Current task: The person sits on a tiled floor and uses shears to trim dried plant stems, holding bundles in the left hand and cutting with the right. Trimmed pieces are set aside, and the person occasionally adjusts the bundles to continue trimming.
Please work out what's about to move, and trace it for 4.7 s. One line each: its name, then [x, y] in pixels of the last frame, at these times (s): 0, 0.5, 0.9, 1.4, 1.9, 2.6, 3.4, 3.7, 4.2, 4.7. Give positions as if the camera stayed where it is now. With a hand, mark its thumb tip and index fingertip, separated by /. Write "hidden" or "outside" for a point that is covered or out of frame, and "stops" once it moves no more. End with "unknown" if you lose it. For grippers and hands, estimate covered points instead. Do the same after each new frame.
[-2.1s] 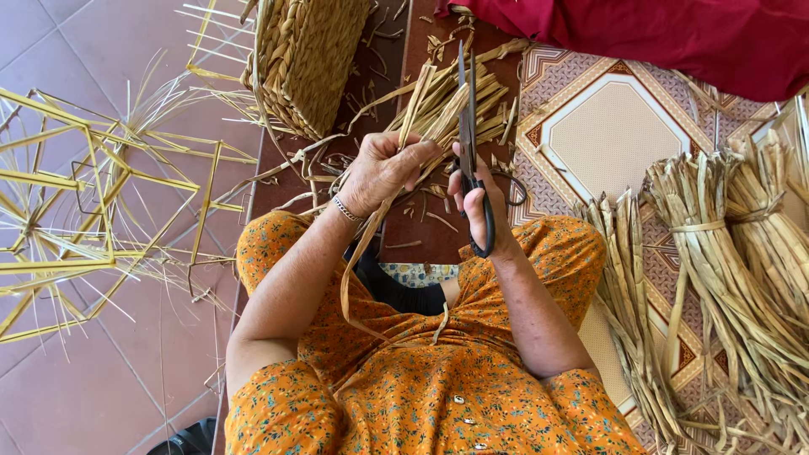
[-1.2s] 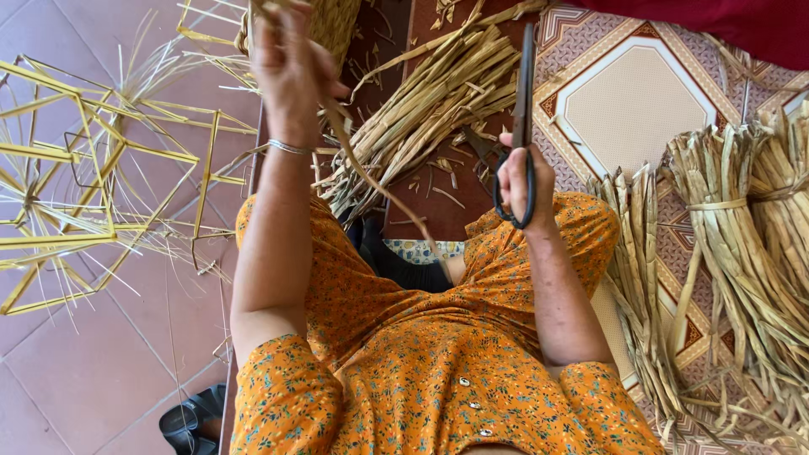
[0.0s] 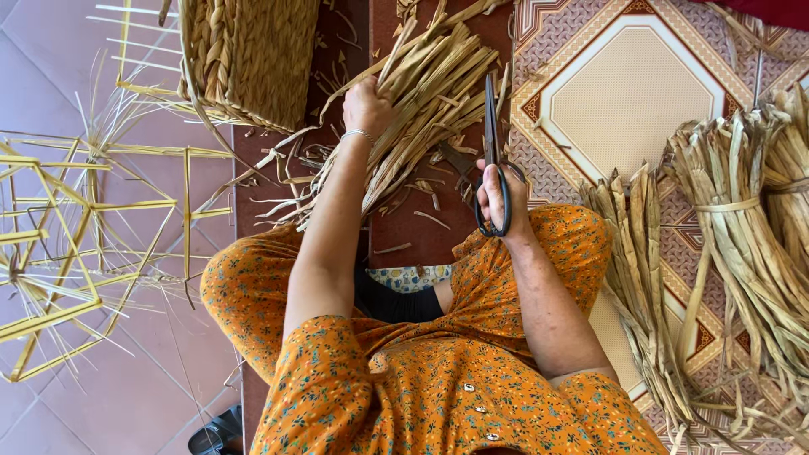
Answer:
large black-handled shears: [492, 158] [502, 138] [506, 91] [510, 105] [548, 128] [509, 84] [513, 32] [466, 43] [438, 32] [418, 26]
small bunch of dried stems: [373, 95] [417, 112] [400, 90] [411, 104] [370, 82] [374, 52] [379, 74] [377, 28] outside outside
left hand: [387, 84]/[381, 90] [449, 101]/[448, 102] [443, 79]/[445, 78] [451, 96]/[452, 99] [383, 64]/[376, 60] [394, 52]/[382, 41] [411, 80]/[413, 81] [423, 7]/[428, 6] outside outside
right hand: [490, 168]/[478, 167] [505, 161]/[492, 128] [508, 123]/[493, 77] [506, 130]/[492, 108] [549, 138]/[525, 137] [508, 97]/[492, 99] [515, 48]/[491, 39] [461, 72]/[458, 49] [430, 68]/[440, 17] [395, 80]/[428, 9]

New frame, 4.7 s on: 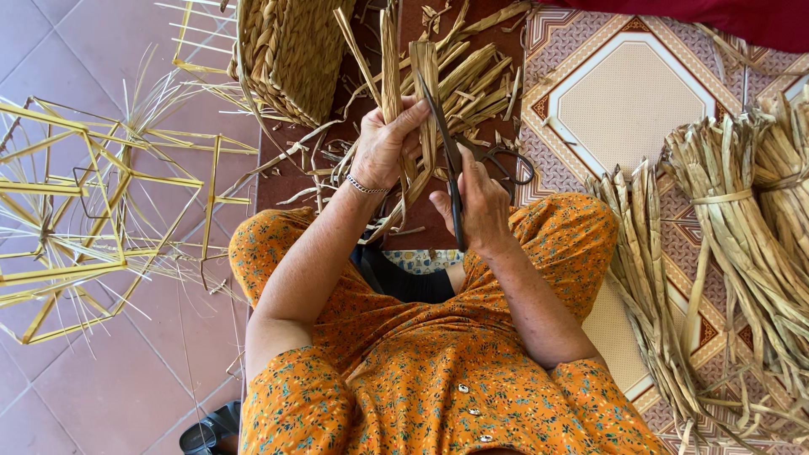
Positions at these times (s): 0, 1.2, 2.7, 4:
large black-handled shears: [450, 158] [460, 140] [517, 38] [425, 35]
small bunch of dried stems: [404, 126] [397, 113] [387, 55] [351, 14]
left hand: [422, 105]/[426, 107] [425, 106]/[427, 109] [412, 63]/[418, 66] outside
right hand: [433, 192]/[456, 146] [459, 164]/[445, 150] [493, 45]/[493, 37] [421, 54]/[418, 36]

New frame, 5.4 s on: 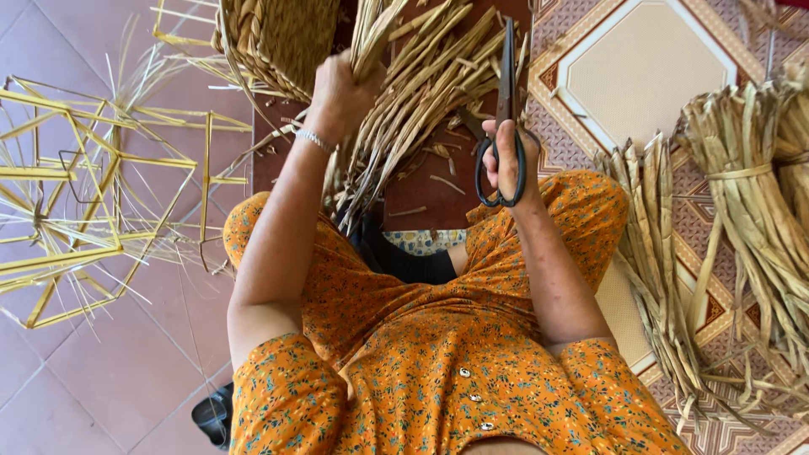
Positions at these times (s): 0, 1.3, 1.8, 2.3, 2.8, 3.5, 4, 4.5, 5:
large black-handled shears: [506, 116] [505, 66] [477, 80] [451, 77] [493, 75] [474, 63] [469, 22] [435, 18] outside
small bunch of dried stems: [354, 78] [390, 100] [399, 88] [390, 75] [340, 42] [378, 41] [362, 58] [366, 5] outside
left hand: [383, 68]/[380, 72] [413, 119]/[413, 117] [428, 82]/[430, 93] [420, 72]/[417, 83] [361, 30]/[352, 33] [396, 43]/[387, 51] [385, 64]/[388, 66] outside outside
right hand: [510, 124]/[485, 130] [506, 88]/[491, 73] [468, 104]/[468, 85] [450, 103]/[442, 91] [500, 90]/[475, 102] [475, 81]/[457, 92] [466, 56]/[465, 28] [431, 57]/[437, 36] [428, 45]/[408, 27]

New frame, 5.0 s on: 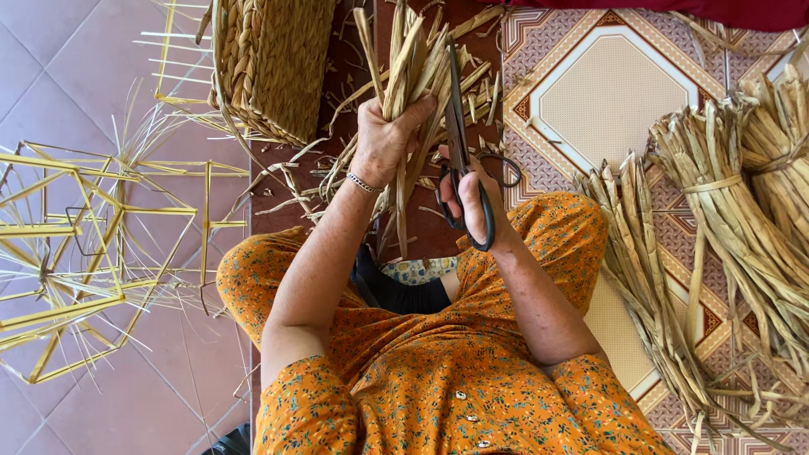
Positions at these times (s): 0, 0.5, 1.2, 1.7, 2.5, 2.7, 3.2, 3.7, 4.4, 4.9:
large black-handled shears: [460, 154] [461, 150] [457, 150] [458, 145] [444, 161] [410, 176] stops
small bunch of dried stems: [398, 120] [397, 119] [398, 126] [398, 131] [330, 87] [335, 90] [336, 120] [236, 125] [52, 80] [268, 127]
left hand: [430, 103]/[432, 107] [427, 110]/[425, 111] [428, 113]/[424, 115] [424, 118]/[422, 119] [361, 60]/[352, 40] [369, 81]/[354, 42] [383, 118]/[359, 82] [263, 94]/[257, 79] outside [82, 127]/[113, 130]
right hand: [471, 178]/[444, 149] [464, 180]/[454, 142] [453, 178]/[447, 152] [458, 168]/[445, 153] [448, 194]/[450, 154] [449, 175]/[458, 161] [274, 84]/[288, 37] [277, 146]/[277, 3] [273, 149]/[272, 123] [371, 135]/[388, 97]

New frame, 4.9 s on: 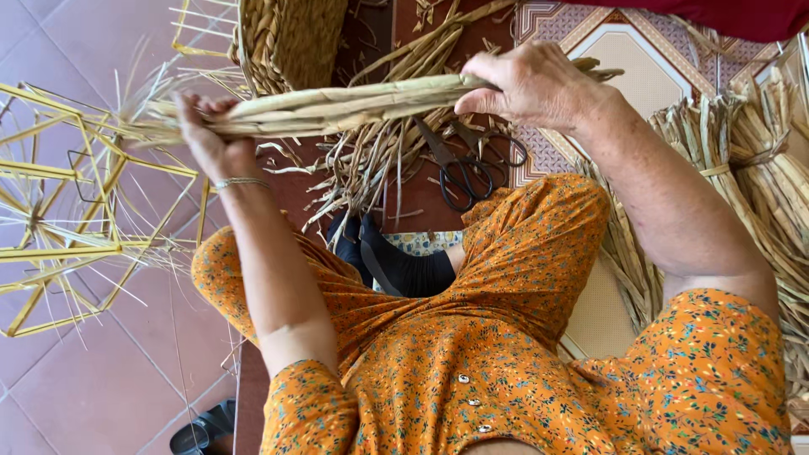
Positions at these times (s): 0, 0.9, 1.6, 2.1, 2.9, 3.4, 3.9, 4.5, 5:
large black-handled shears: [446, 161] [446, 161] [448, 155] [466, 135] [444, 131] [445, 133] [438, 120] [455, 121] [454, 91]
small bunch of dried stems: [354, 106] [384, 92] [365, 77] [370, 79] [367, 78] [366, 82] [372, 84] [360, 76] [357, 75]
left hand: [165, 93]/[189, 99] [404, 101]/[406, 58] [383, 59]/[379, 61] [391, 82]/[336, 24] [394, 90]/[341, 29] [387, 93]/[348, 36] [380, 97]/[369, 60] [385, 65]/[361, 49] [383, 75]/[360, 48]
right hand: [464, 117]/[480, 85] [519, 14]/outside [469, 186]/[467, 157] [460, 178]/[473, 125] [433, 167]/[451, 104] [435, 170]/[451, 107] [425, 156]/[445, 88] [449, 156]/[448, 114] [444, 115]/[450, 67]

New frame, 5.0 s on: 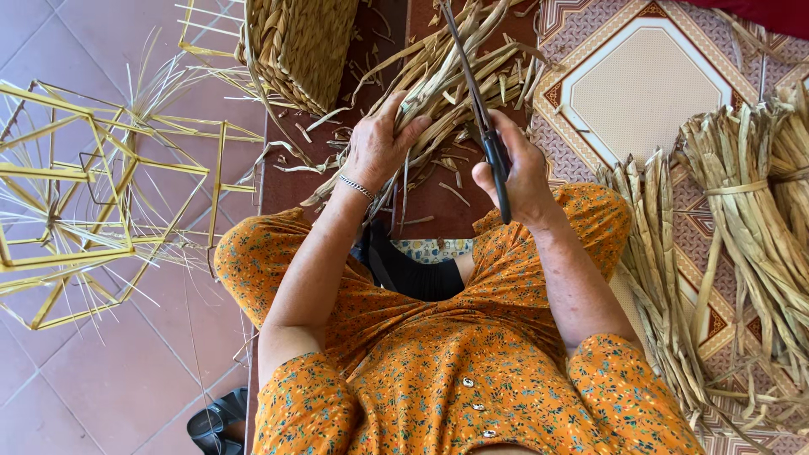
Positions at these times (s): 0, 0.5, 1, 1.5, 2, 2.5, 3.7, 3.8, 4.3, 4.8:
large black-handled shears: [487, 129] [506, 128] [482, 137] [490, 138] [468, 150] [467, 154] [549, 138] [527, 142] [435, 190] [463, 194]
small bunch of dried stems: [402, 116] [368, 105] [358, 119] [351, 116] [341, 130] [334, 129] [334, 129] [329, 134] [333, 152] [522, 260]
left hand: [425, 119]/[405, 91] [387, 102]/[397, 107] [379, 109]/[383, 112] [369, 105]/[373, 110] [359, 112]/[366, 111] [349, 109]/[357, 105] [356, 122]/[355, 118] [362, 122]/[355, 118] [358, 139]/[359, 141] [527, 254]/[577, 241]
right hand: [480, 169]/[485, 117] [503, 161]/[492, 125] [488, 164]/[468, 139] [489, 164]/[470, 143] [451, 184]/[485, 141] [457, 170]/[472, 158] [559, 143]/[521, 134] [518, 149]/[508, 147] [438, 209]/[450, 191] [445, 230]/[470, 207]

